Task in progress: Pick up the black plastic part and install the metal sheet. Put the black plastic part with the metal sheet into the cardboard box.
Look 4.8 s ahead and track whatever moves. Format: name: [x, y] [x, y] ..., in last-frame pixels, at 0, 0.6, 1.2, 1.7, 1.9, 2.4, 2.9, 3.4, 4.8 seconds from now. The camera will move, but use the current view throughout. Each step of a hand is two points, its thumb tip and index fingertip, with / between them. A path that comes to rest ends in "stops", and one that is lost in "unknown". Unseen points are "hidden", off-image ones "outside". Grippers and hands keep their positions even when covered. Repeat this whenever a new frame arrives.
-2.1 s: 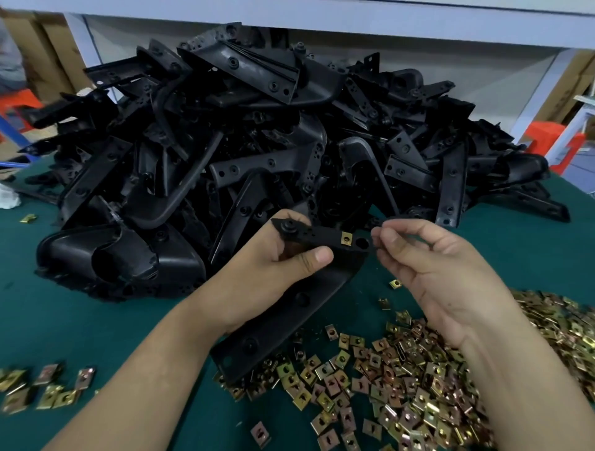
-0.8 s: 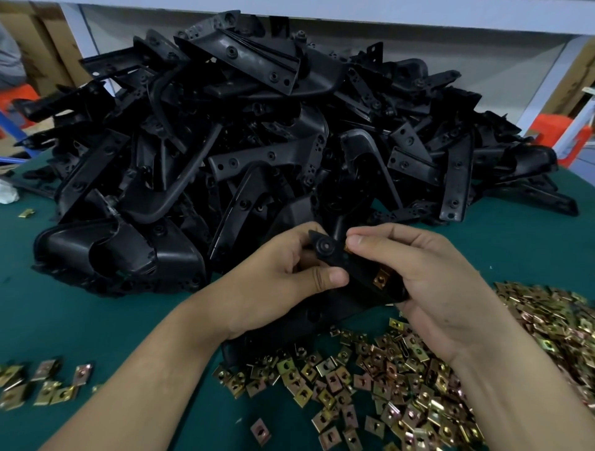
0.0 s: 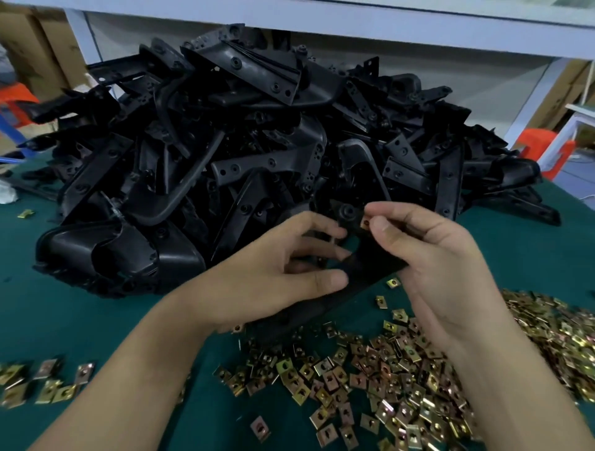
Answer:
black plastic part: [351, 282] outside outside hidden hidden hidden hidden hidden hidden
black plastic part: [297, 218] [297, 218] [297, 218] [297, 218] [297, 218] [264, 201] [299, 218] [275, 175] [278, 269]
small brass metal clip: [365, 223] outside hidden hidden hidden hidden hidden hidden hidden
small brass metal clip: hidden hidden hidden hidden hidden hidden [322, 347] [328, 260] [340, 228]
left hand: [342, 277]/[346, 243] outside outside outside outside [281, 257]/[272, 216] [291, 235]/[280, 225] [279, 196]/[297, 155] [322, 238]/[310, 220]
right hand: [378, 227]/[365, 210] outside outside outside outside [312, 354]/[317, 305] [309, 351]/[311, 335] [326, 257]/[318, 262] [349, 226]/[339, 220]

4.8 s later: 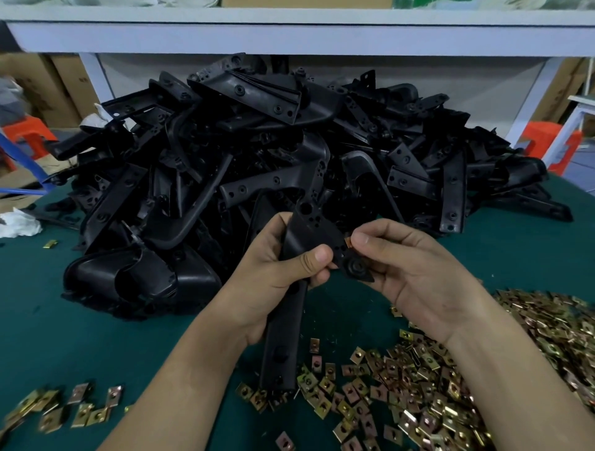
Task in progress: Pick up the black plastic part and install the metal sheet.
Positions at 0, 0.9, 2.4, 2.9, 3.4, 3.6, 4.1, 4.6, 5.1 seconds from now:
black plastic part: [293, 286] [295, 287] [311, 305] [310, 302] [308, 299] [311, 297] [306, 295] [307, 295] [313, 294]
small brass metal clip: [350, 242] [338, 247] [363, 289] [361, 282] [363, 280] [363, 277] [362, 272] [361, 273] [359, 266]
small brass metal clip: hidden hidden [366, 236] [358, 236] [349, 235] [349, 235] [345, 235] [344, 235] [335, 237]
left hand: [332, 253]/[320, 235] [329, 247]/[315, 232] [335, 246]/[349, 256] [329, 246]/[347, 246] [332, 246]/[343, 242] [331, 244]/[342, 238] [328, 239]/[338, 233] [328, 244]/[339, 235] [327, 238]/[336, 234]
right hand: [358, 240]/[348, 234] [342, 240]/[341, 247] [370, 241]/[358, 231] [366, 239]/[352, 226] [357, 241]/[350, 228] [349, 237]/[336, 233] [349, 230]/[333, 229] [347, 231]/[332, 232] [342, 227]/[335, 247]

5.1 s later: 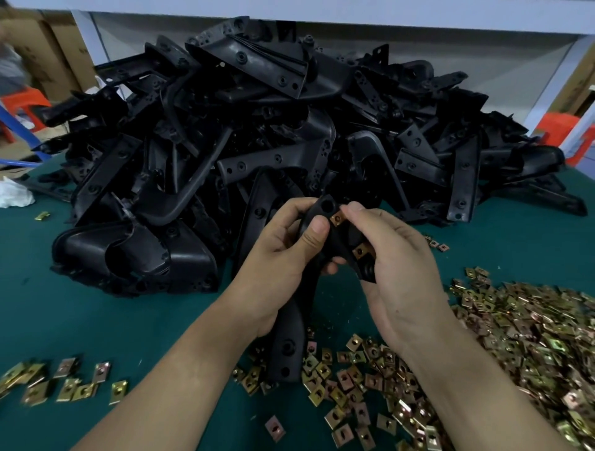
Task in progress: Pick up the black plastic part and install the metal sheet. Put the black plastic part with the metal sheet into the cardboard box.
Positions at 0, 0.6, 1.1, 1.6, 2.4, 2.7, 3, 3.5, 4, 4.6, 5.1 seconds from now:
black plastic part: [310, 277] [432, 180] hidden outside hidden hidden hidden hidden hidden hidden hidden
black plastic part: hidden hidden hidden hidden hidden [395, 220] [380, 190] [333, 206] [303, 213] [289, 213] [294, 214]
small brass metal clip: [361, 250] [509, 186] hidden hidden hidden hidden hidden hidden hidden hidden hidden
small brass metal clip: [337, 219] [481, 135] hidden hidden hidden hidden hidden hidden hidden hidden hidden
small brass metal clip: hidden hidden hidden hidden hidden hidden hidden hidden hidden [404, 301] [389, 257]
left hand: [328, 219]/[338, 216] [435, 230]/[435, 163] unknown
right hand: [345, 208]/[336, 229] [488, 138]/[484, 122] unknown

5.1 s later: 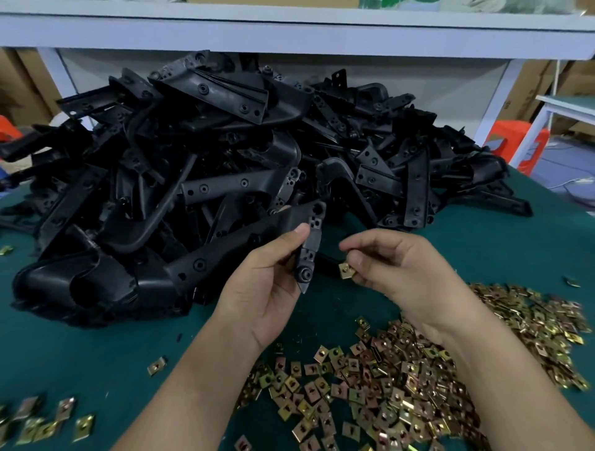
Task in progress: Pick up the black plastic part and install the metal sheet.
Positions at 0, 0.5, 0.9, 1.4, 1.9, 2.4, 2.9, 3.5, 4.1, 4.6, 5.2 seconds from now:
black plastic part: [256, 235] [266, 246] [266, 245] [252, 241] [254, 240] [254, 241] [254, 240] [276, 240] [289, 241] [265, 237] [262, 237]
small brass metal clip: [347, 270] [337, 241] [339, 246] [330, 262] [324, 257] [326, 269] [332, 260] [336, 244] [331, 259] [343, 239] [340, 233]
left hand: [307, 233]/[316, 227] [328, 244]/[319, 227] [324, 241]/[312, 227] [305, 231]/[307, 222] [308, 229]/[318, 225] [312, 233]/[317, 231] [311, 232]/[321, 230] [332, 255]/[325, 232] [328, 254]/[317, 236] [306, 232]/[304, 205] [308, 231]/[307, 204]
right hand: [346, 259]/[338, 249] [345, 237]/[337, 224] [328, 254]/[330, 242] [333, 265]/[325, 260] [324, 265]/[323, 256] [328, 266]/[339, 265] [328, 266]/[324, 244] [337, 254]/[337, 238] [335, 263]/[331, 253] [345, 249]/[337, 232] [347, 245]/[340, 225]

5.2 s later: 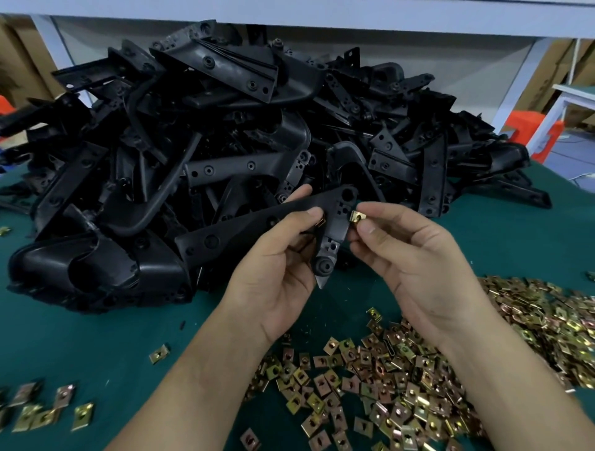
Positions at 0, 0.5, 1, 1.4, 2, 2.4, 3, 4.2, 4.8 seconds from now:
black plastic part: [271, 221] [277, 221] [283, 223] [277, 226] [271, 223] [225, 213] [244, 214] [253, 218] [269, 218]
small brass metal clip: [357, 218] [362, 216] [358, 222] [352, 216] [343, 209] [287, 179] [313, 190] [320, 188] [344, 200]
small brass metal clip: hidden hidden hidden hidden hidden hidden [321, 255] [326, 230] [329, 237]
left hand: [321, 216]/[319, 187] [329, 220]/[329, 185] [339, 228]/[335, 191] [333, 234]/[315, 197] [318, 215]/[314, 187] [269, 194]/[266, 173] [289, 199]/[285, 174] [299, 202]/[302, 175] [322, 212]/[316, 178]
right hand: [364, 231]/[357, 210] [367, 226]/[366, 213] [364, 229]/[367, 210] [332, 247]/[331, 215] [342, 232]/[351, 231] [344, 260]/[338, 253] [322, 262]/[319, 251] [336, 233]/[316, 239] [334, 237]/[324, 249]

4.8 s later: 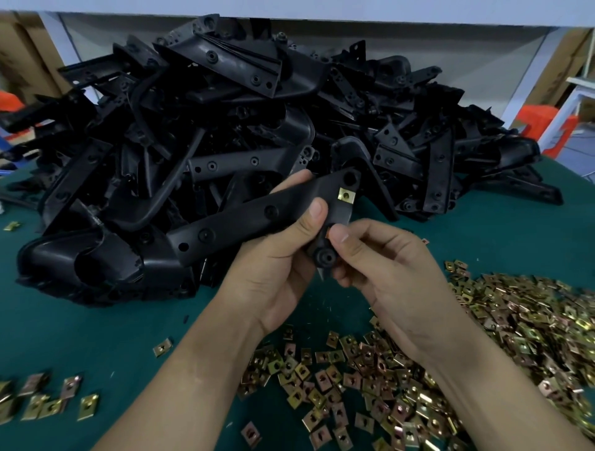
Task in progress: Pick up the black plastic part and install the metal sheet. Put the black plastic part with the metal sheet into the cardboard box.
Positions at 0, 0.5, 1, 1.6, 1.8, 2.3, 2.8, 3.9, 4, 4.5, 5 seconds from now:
black plastic part: [271, 213] [294, 213] outside hidden outside hidden hidden hidden hidden hidden hidden
black plastic part: [333, 240] [333, 240] [333, 240] [333, 240] [333, 240] [333, 240] [333, 240] [276, 214] [269, 220] [260, 221] [261, 223]
small brass metal clip: [346, 195] [487, 207] outside hidden hidden hidden hidden hidden hidden hidden hidden
left hand: [323, 207]/[318, 173] [327, 204]/[322, 173] [527, 251]/[533, 203] unknown
right hand: [336, 232]/[325, 245] [331, 229]/[340, 200] outside unknown

